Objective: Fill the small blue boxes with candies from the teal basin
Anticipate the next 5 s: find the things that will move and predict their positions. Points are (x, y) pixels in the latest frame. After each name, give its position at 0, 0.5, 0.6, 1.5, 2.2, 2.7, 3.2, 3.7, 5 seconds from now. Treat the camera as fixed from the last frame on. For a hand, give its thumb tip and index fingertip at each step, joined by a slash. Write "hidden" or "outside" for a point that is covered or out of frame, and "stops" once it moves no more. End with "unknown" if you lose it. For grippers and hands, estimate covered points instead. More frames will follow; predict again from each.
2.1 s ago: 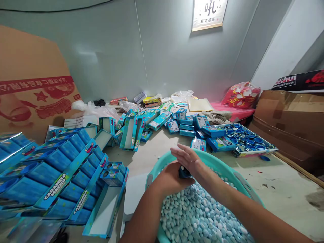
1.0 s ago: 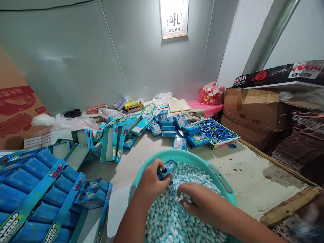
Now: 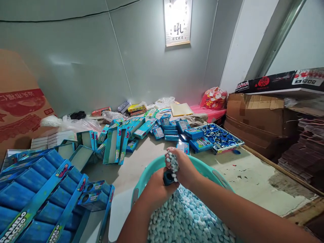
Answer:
small blue candy box: (169, 178) (169, 178) (169, 178) (169, 178) (170, 178) (169, 179) (167, 177) (119, 175) (120, 204)
left hand: (178, 184)/(178, 175) (180, 184)/(178, 176) (180, 184)/(178, 177) (180, 185)/(178, 177) (180, 184)/(180, 173) (178, 184)/(178, 177) (176, 180)/(176, 173) (129, 173)/(113, 162) (88, 207)/(91, 201)
right hand: (169, 150)/(168, 150) (170, 152)/(169, 154) (170, 153)/(170, 155) (170, 153)/(171, 157) (169, 152)/(170, 162) (167, 155)/(167, 164) (168, 154)/(160, 161) (164, 161)/(161, 162) (169, 197)/(170, 199)

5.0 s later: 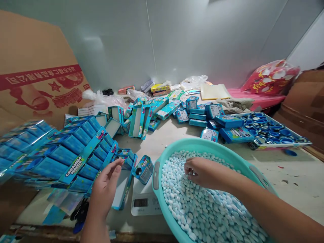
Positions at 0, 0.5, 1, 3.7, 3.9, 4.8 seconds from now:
small blue candy box: (143, 169) (143, 169) (142, 171) (121, 168) stops
small blue candy box: (210, 135) (210, 135) (210, 135) (215, 129) (202, 157) (183, 152)
left hand: (120, 164)/(121, 161) (216, 225)/(215, 214) (138, 172)/(137, 165) (147, 169)/(144, 169) (183, 160)/(173, 140) (187, 158)/(184, 150)
right hand: (189, 176)/(189, 178) (191, 176)/(188, 174) (191, 178)/(187, 174) (214, 144)/(206, 114) (216, 177)/(195, 137) (189, 215)/(172, 167)

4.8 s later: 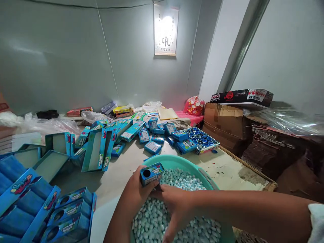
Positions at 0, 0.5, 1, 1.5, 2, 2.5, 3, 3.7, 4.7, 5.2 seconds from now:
small blue candy box: (152, 174) (151, 171) (151, 179) (157, 183) (158, 183) (157, 184) (155, 181) (157, 183) stops
handful of blue and white candies: hidden (153, 200) (169, 172) (153, 166) (155, 175) (155, 176) (156, 173) (158, 176) hidden hidden
left hand: (155, 179)/(152, 171) (154, 180)/(152, 166) (157, 188)/(155, 166) (160, 195)/(160, 183) (162, 194)/(159, 182) (165, 191)/(161, 178) (164, 190)/(164, 178) (164, 191)/(162, 176) (163, 191)/(160, 176) (164, 191)/(158, 172)
right hand: outside/(142, 196) (159, 216)/(145, 196) (158, 183)/(159, 175) (147, 159)/(150, 157) (147, 163)/(150, 161) (149, 165)/(151, 163) (149, 161)/(152, 167) (151, 160)/(151, 172) (157, 153)/(150, 174) (148, 174)/(137, 181)

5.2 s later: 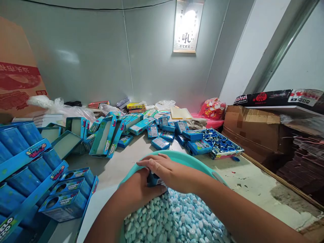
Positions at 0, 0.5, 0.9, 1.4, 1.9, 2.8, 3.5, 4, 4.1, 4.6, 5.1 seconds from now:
small blue candy box: (156, 180) (157, 178) (150, 166) (149, 167) (151, 170) (153, 175) (153, 174) (144, 162) (145, 162) (148, 163) (160, 177)
left hand: (164, 187)/(161, 166) (164, 186)/(163, 171) (157, 175)/(150, 156) (153, 166)/(148, 153) (156, 166)/(151, 156) (162, 177)/(163, 159) (161, 177)/(161, 161) (150, 156)/(141, 148) (151, 157)/(142, 148) (153, 161)/(144, 151) (163, 174)/(147, 172)
right hand: (147, 160)/(134, 167) (154, 160)/(147, 160) (149, 195)/(150, 188) (160, 228)/(153, 206) (161, 213)/(160, 209) (156, 172)/(150, 168) (156, 167)/(151, 165) unknown

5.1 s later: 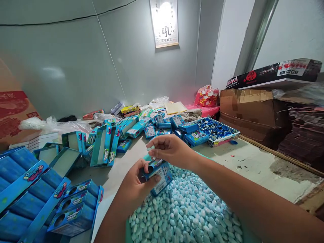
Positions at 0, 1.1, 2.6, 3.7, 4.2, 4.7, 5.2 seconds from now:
small blue candy box: (157, 176) (157, 181) (158, 177) (114, 165) (110, 207) stops
left hand: (159, 173)/(145, 174) (163, 179)/(162, 164) (161, 177)/(159, 163) (116, 169)/(104, 165) (104, 191)/(95, 205) outside/(186, 230) (193, 237)/(191, 241)
right hand: (147, 155)/(147, 151) (154, 167)/(146, 170) (163, 158)/(159, 162) (151, 158)/(149, 156) (157, 203)/(155, 198) (167, 180)/(168, 183) unknown

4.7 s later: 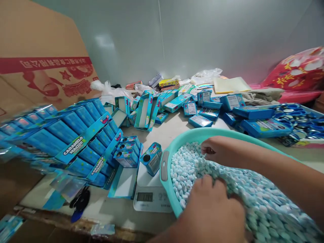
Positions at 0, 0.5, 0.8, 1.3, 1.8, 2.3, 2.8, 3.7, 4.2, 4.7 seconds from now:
small blue candy box: (152, 159) (152, 159) (152, 159) (152, 159) (146, 141) (200, 153) (204, 162) (206, 164) (205, 162) (203, 160)
handful of blue and white candies: hidden hidden hidden hidden hidden (223, 164) (217, 130) (220, 132) (219, 138) (218, 138)
left hand: (249, 232)/(233, 208) (240, 217)/(235, 219) (241, 206)/(242, 203) unknown

